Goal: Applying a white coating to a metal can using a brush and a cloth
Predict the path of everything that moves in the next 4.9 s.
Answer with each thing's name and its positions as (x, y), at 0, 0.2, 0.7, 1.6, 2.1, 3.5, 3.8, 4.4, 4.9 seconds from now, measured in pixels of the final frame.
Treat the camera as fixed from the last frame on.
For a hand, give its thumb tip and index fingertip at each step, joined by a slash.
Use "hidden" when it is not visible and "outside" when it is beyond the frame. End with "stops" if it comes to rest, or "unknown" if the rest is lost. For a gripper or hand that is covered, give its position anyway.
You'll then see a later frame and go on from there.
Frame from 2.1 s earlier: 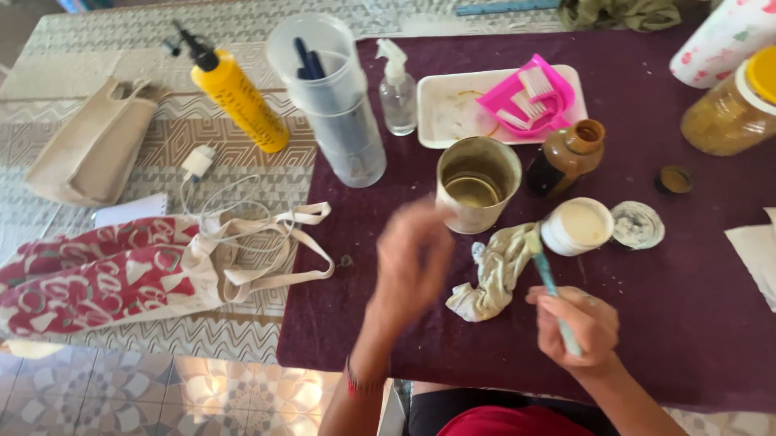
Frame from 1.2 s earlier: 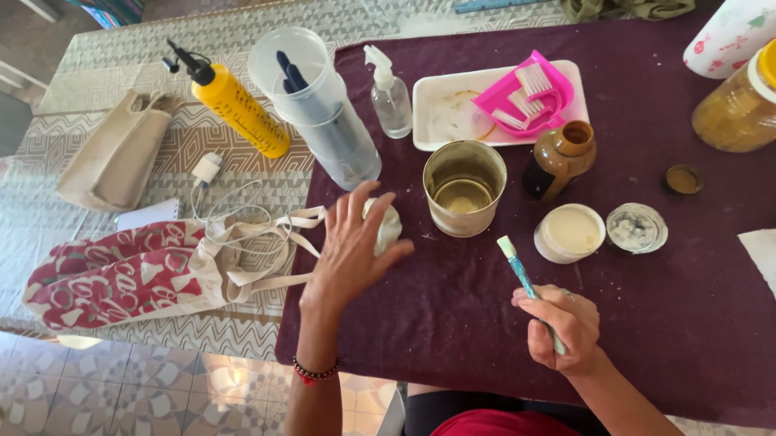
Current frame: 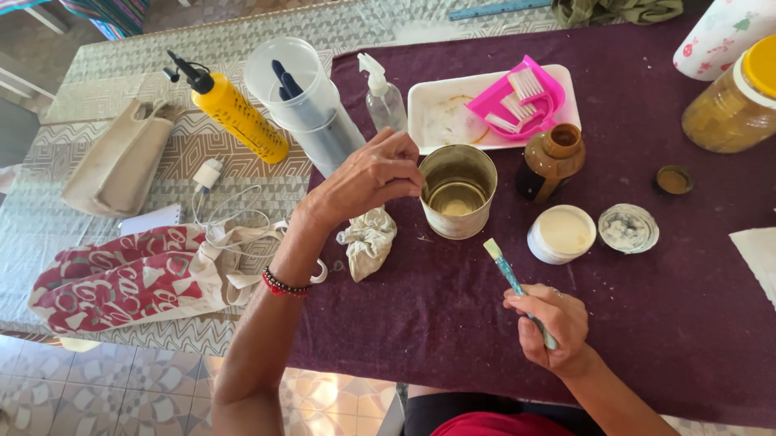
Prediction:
blue-handled paintbrush: (518, 291) (519, 288) (521, 255) (517, 221) (473, 248) (490, 234) (490, 240) (508, 232) (513, 232)
left hand: (426, 188)/(421, 189) (421, 193)/(419, 192) (436, 204)/(426, 199) (417, 234)/(427, 201) (416, 232)/(427, 199) (416, 224)/(426, 199) stops
right hand: (525, 319)/(513, 300) (525, 316)/(515, 299) (530, 279)/(514, 257) (524, 248)/(520, 212) (477, 267)/(465, 241) (491, 252)/(485, 227) (494, 254)/(485, 231) (510, 246)/(506, 217) (519, 247)/(509, 216)

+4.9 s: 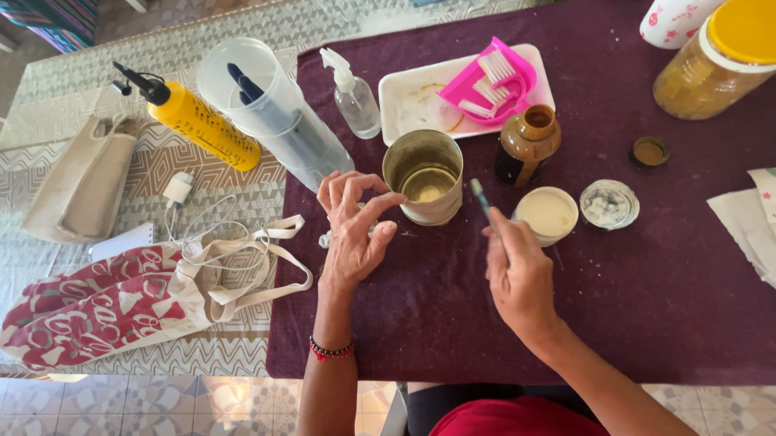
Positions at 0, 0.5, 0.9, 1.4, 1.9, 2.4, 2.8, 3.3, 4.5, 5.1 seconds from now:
blue-handled paintbrush: (493, 224) (498, 217) (476, 226) (458, 238) (438, 252) (422, 262) (475, 232) (463, 253) (497, 218) (510, 206)
right hand: (501, 238)/(489, 208) (501, 233)/(493, 207) (482, 250)/(472, 218) (463, 261)/(450, 230) (446, 276)/(430, 249) (436, 278)/(417, 265) (485, 255)/(471, 235) (467, 262)/(451, 251) (508, 239)/(495, 223) (517, 227)/(506, 197)

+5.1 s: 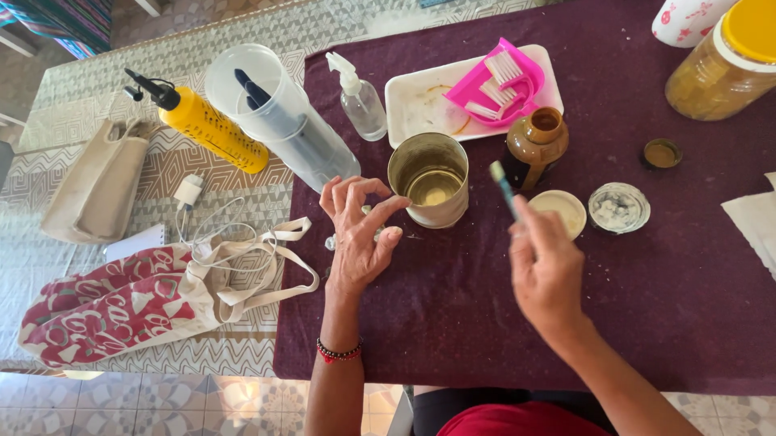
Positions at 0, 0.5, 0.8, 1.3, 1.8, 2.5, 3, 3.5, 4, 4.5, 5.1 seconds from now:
blue-handled paintbrush: (515, 211) (509, 212) (464, 246) (452, 257) (460, 251) (491, 230) (493, 232) (482, 266) (515, 274) (507, 275) (517, 278)
left hand: (401, 235)/(409, 203) (401, 235)/(409, 202) (401, 234)/(408, 202) (396, 229)/(409, 200) (400, 232)/(410, 201) (401, 233)/(409, 203) (399, 229)/(409, 201) (409, 220)/(411, 202) (349, 191)/(393, 148) (391, 191)/(419, 150) (444, 200)/(441, 133)
right hand: (522, 232)/(512, 202) (518, 235)/(506, 206) (474, 268)/(459, 249) (458, 278)/(446, 249) (468, 270)/(453, 246) (493, 250)/(486, 220) (492, 243)/(491, 220) (493, 286)/(483, 261) (526, 293)/(517, 268) (520, 295)/(510, 271) (530, 296)/(523, 280)

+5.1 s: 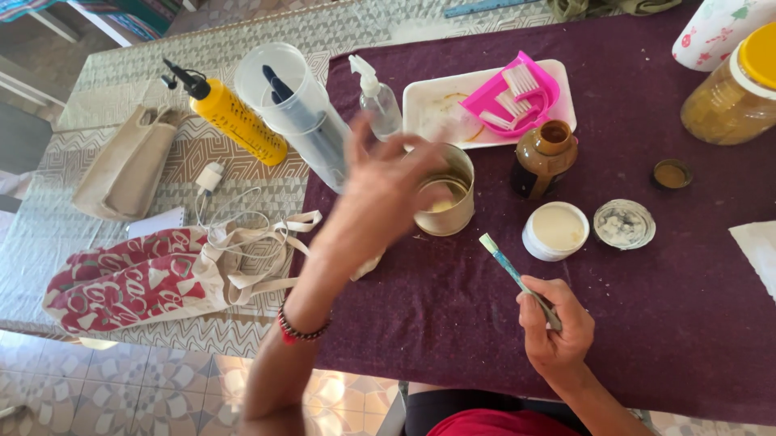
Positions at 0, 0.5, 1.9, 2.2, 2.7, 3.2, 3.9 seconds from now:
blue-handled paintbrush: (518, 279) (447, 273) (524, 257) (529, 269) (541, 305) (541, 301) (532, 313)
stained white rag: (367, 260) (367, 260) (372, 221) (422, 259) (514, 265) (517, 285) (501, 281)
left hand: (453, 195)/(455, 131) (390, 169)/(372, 139) (391, 239)/(363, 224) (392, 261)/(395, 259) (506, 287)/(477, 294) (483, 307)/(508, 284) (463, 286)/(472, 268)
right hand: (529, 296)/(524, 281) (456, 297)/(451, 271) (538, 278)/(535, 250) (537, 291)/(529, 265) (524, 311)/(515, 302) (545, 314)/(543, 303) (525, 326)/(533, 327)

